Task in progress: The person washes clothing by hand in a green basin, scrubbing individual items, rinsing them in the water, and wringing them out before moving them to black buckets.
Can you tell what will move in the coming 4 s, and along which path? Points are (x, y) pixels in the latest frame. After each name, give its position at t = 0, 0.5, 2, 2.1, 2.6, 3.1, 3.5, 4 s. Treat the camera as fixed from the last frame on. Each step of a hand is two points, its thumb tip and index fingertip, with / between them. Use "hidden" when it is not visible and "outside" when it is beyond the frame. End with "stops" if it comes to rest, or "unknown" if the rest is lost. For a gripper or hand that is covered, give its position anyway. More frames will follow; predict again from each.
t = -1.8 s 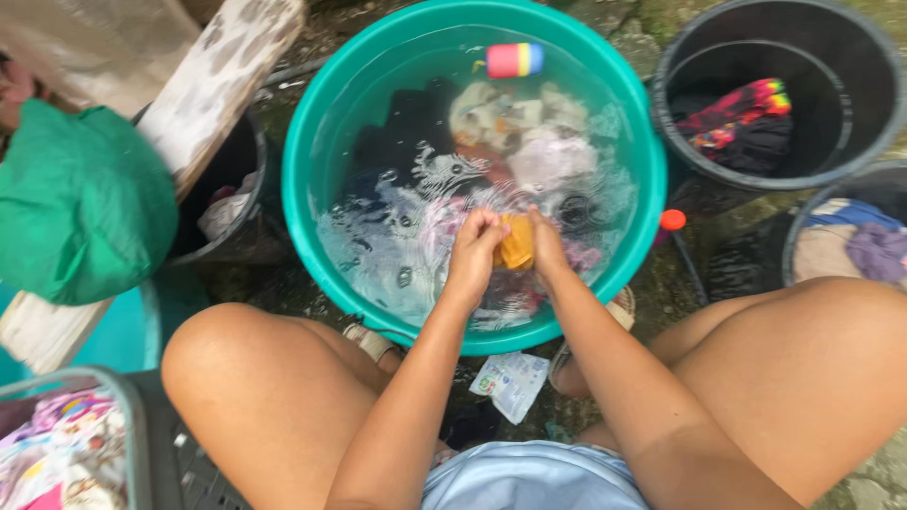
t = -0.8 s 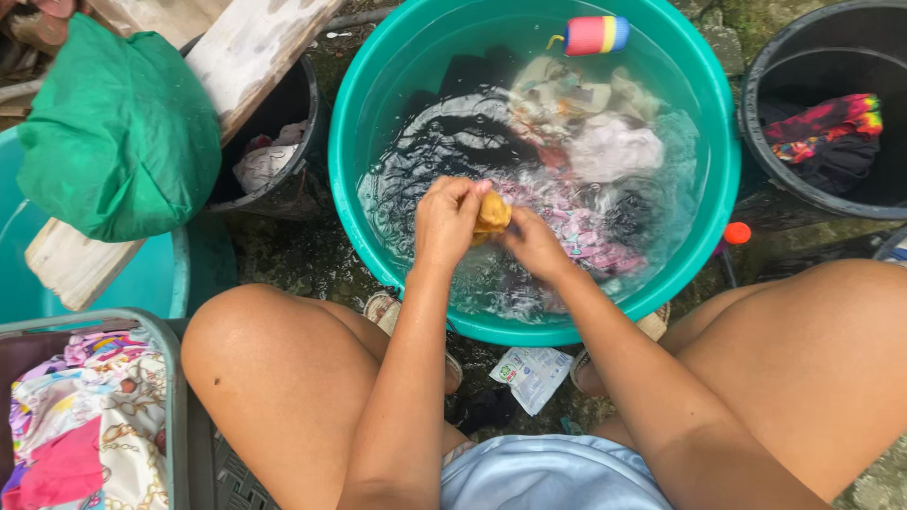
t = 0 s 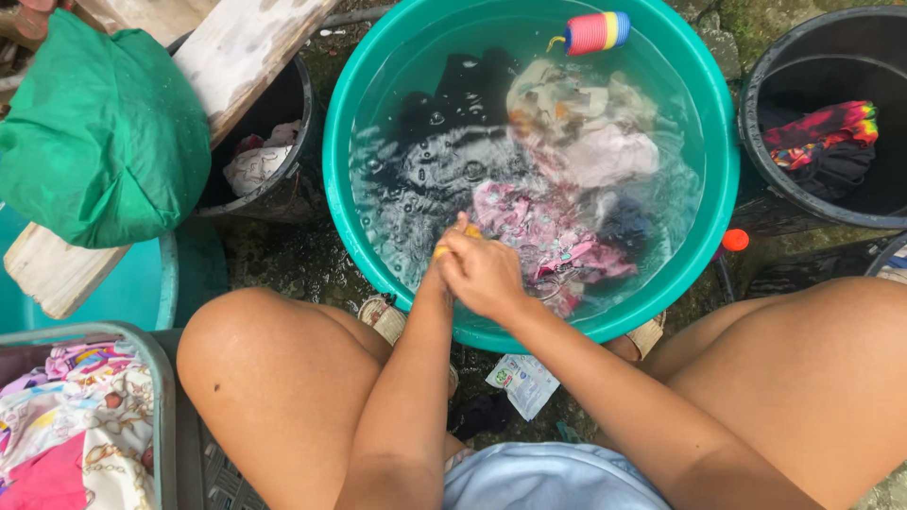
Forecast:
mustard yellow garment: (456, 242) (489, 234) (485, 229) (489, 226) (527, 213) (524, 217) (625, 206) (844, 181)
left hand: (475, 218)/(487, 223) (459, 251)/(448, 222) (496, 260)/(480, 218) (482, 242)/(474, 225) (510, 206)/(504, 187) (514, 184)/(527, 208) (643, 141)/(644, 159) (580, 266)/(566, 222)
right hand: (456, 252)/(454, 245) (510, 266)/(512, 257) (516, 213)/(511, 214) (536, 212)/(537, 206) (550, 188)/(524, 191) (546, 195)/(537, 217) (697, 160)/(657, 171) (700, 133)/(703, 128)

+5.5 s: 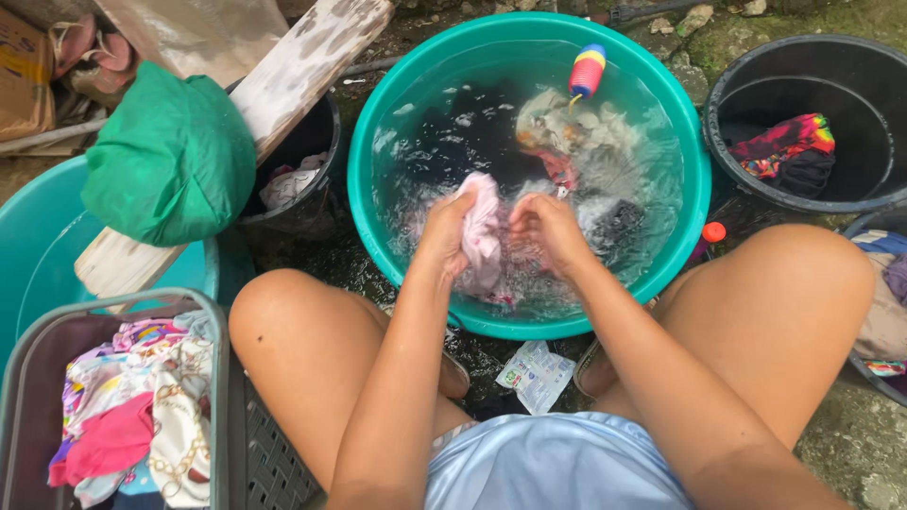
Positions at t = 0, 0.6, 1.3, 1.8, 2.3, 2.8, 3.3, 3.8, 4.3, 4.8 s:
pale pink underwear: (480, 229) (521, 203) (510, 202) (472, 207) (505, 219) (485, 210) (493, 206) (535, 190) (518, 263) (544, 197)
left hand: (474, 189)/(486, 191) (513, 258)/(506, 206) (451, 190)/(470, 191) (446, 189)/(464, 186) (448, 191)/(458, 200) (478, 187)/(492, 173) (461, 173)/(472, 172) (504, 202)/(496, 199) (494, 281)/(498, 271) (540, 194)/(544, 178)
right hand: (523, 205)/(508, 215) (540, 189)/(520, 187) (574, 213)/(561, 206) (496, 211)/(501, 197) (559, 191)/(549, 197) (516, 203)/(513, 201) (577, 186)/(579, 178) (593, 160)/(581, 150) (541, 276)/(540, 271) (537, 207)/(529, 178)

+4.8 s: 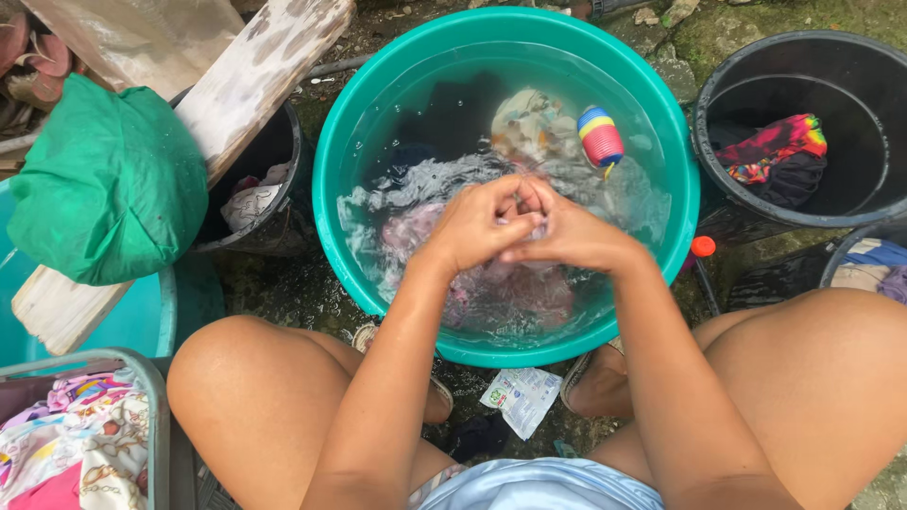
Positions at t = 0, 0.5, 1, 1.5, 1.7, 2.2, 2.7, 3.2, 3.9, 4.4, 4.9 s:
pale pink underwear: (530, 224) (494, 242) (572, 226) (536, 228) (563, 254) outside outside stops
pink patterned garment: (425, 241) (425, 241) (425, 241) (425, 241) (425, 241) (425, 241) (425, 241) (478, 257) (502, 251) (512, 234) (510, 242)
left hand: (526, 222)/(529, 203) (508, 299)/(489, 233) (565, 245)/(554, 187) (520, 208)/(527, 221) (540, 215)/(552, 233) (823, 295)/(825, 217) (474, 297)/(445, 260) (494, 217)/(490, 227) (383, 206)/(373, 224) (483, 290)/(463, 261) (523, 295)/(505, 251)
right hand: (523, 237)/(514, 204) (486, 244)/(491, 249) (575, 192)/(550, 198) (542, 199)/(527, 218) (553, 202)/(539, 215) (906, 330)/(826, 260) (585, 253)/(569, 252) (500, 246)/(487, 268) (571, 207)/(580, 219) (505, 279)/(516, 247) (526, 154)/(534, 189)

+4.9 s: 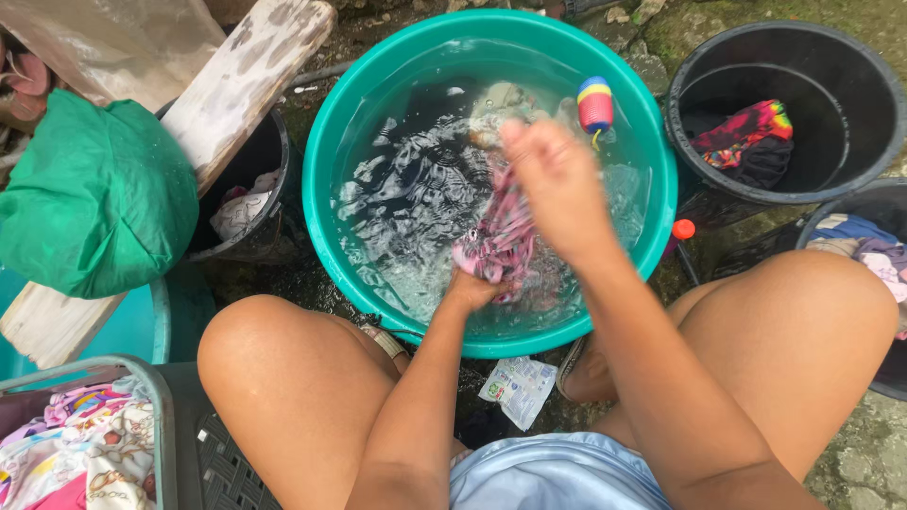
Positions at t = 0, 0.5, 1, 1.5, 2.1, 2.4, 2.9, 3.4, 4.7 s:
pink patterned garment: (500, 234) (531, 230) (488, 234) (489, 272) (814, 220) outside stops
red patterned garment: (524, 196) (524, 196) (524, 196) (524, 196) (524, 196) (524, 196) (501, 240) (482, 266) (466, 276)
left hand: (516, 289)/(495, 247) (521, 239)/(535, 214) (474, 197)/(463, 192) (490, 230)/(505, 244) (698, 208)/(695, 199) (588, 252)/(582, 248) (465, 282)/(449, 278) (445, 236)/(449, 256) (448, 258)/(446, 247)
right hand: (511, 142)/(521, 175) (549, 206)/(529, 230) (527, 197)/(487, 222) (480, 232)/(479, 248) (876, 268)/(860, 208) (718, 223)/(701, 217) (499, 311)/(503, 295) (497, 218)/(497, 226) (459, 262)/(458, 259)

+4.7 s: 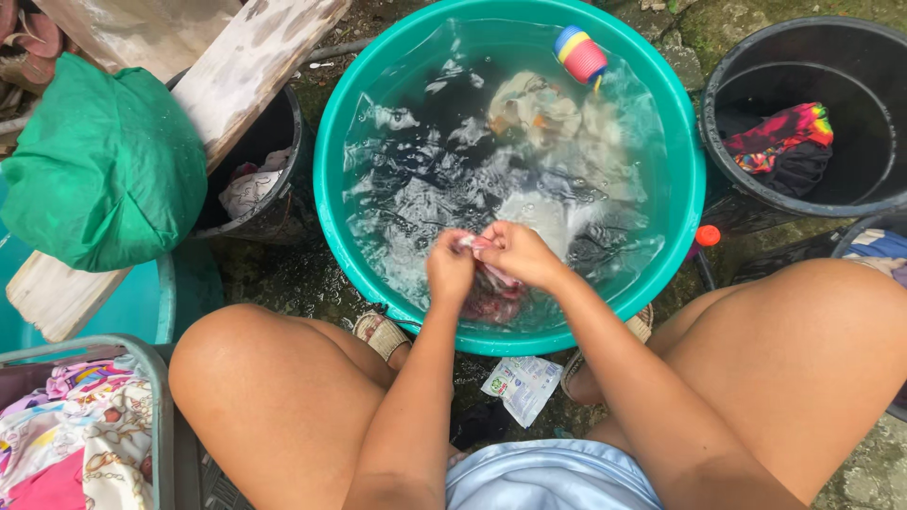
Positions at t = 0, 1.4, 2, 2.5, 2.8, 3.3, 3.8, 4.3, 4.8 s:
red patterned garment: (490, 272) (556, 209) (518, 237) (515, 234) (544, 259) outside outside stops
small white garment: (539, 221) (539, 221) (539, 221) (539, 221) (539, 221) (539, 221) (539, 221) (509, 226) (490, 229)
left hand: (469, 248)/(468, 237) (497, 233)/(491, 212) (475, 186)/(486, 178) (476, 206)/(509, 212) (536, 213)/(549, 243) (739, 225)/(692, 188) (484, 256)/(463, 246) (476, 258)/(461, 251) (453, 228)/(450, 231)
right hand: (482, 255)/(481, 252) (590, 154)/(579, 148) (536, 186)/(501, 204) (549, 170)/(513, 192) (541, 194)/(531, 239) (884, 260)/(801, 241) (547, 260)/(559, 230) (504, 296)/(505, 290) (532, 206)/(549, 197)

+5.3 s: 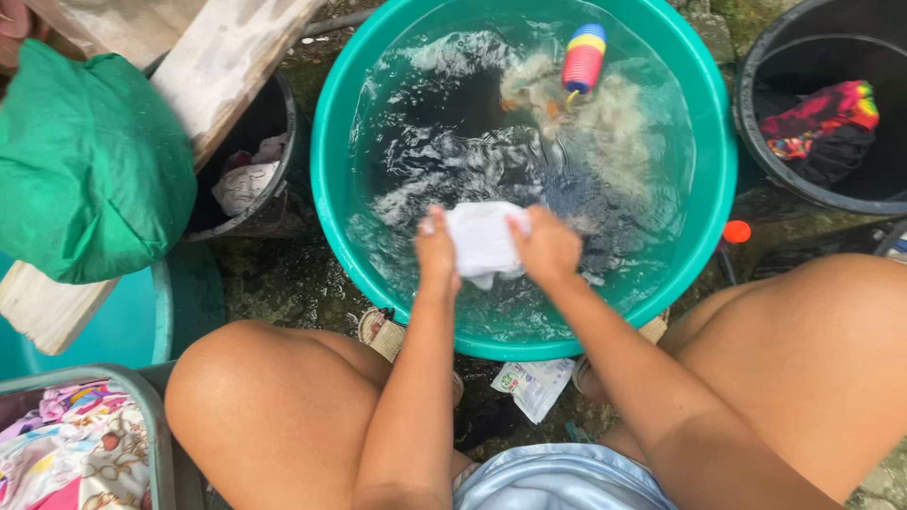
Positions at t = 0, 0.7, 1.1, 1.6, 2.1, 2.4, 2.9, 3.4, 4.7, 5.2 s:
small white garment: (483, 238) (494, 227) (524, 240) (481, 230) (479, 254) (397, 181) (247, 187) stops
cream garment with orange print: (539, 92) (539, 92) (539, 92) (539, 92) (539, 92) (539, 92) (539, 92) (539, 92) (462, 283) (495, 237)
left hand: (441, 211)/(447, 219) (487, 243)/(471, 217) (523, 226)/(513, 197) (504, 207)/(482, 201) (459, 206)/(475, 225) (335, 214)/(356, 195) (401, 199)/(406, 193) (458, 218)/(459, 212) (462, 243)/(474, 244) (523, 218)/(517, 226)
right hand: (504, 223)/(526, 220) (517, 183)/(516, 184) (534, 192)/(515, 200) (515, 195)/(489, 206) (496, 209)/(494, 242) (402, 130)/(393, 149) (477, 144)/(491, 125) (561, 168)/(567, 152) (456, 255)/(450, 257) (537, 213)/(528, 218)

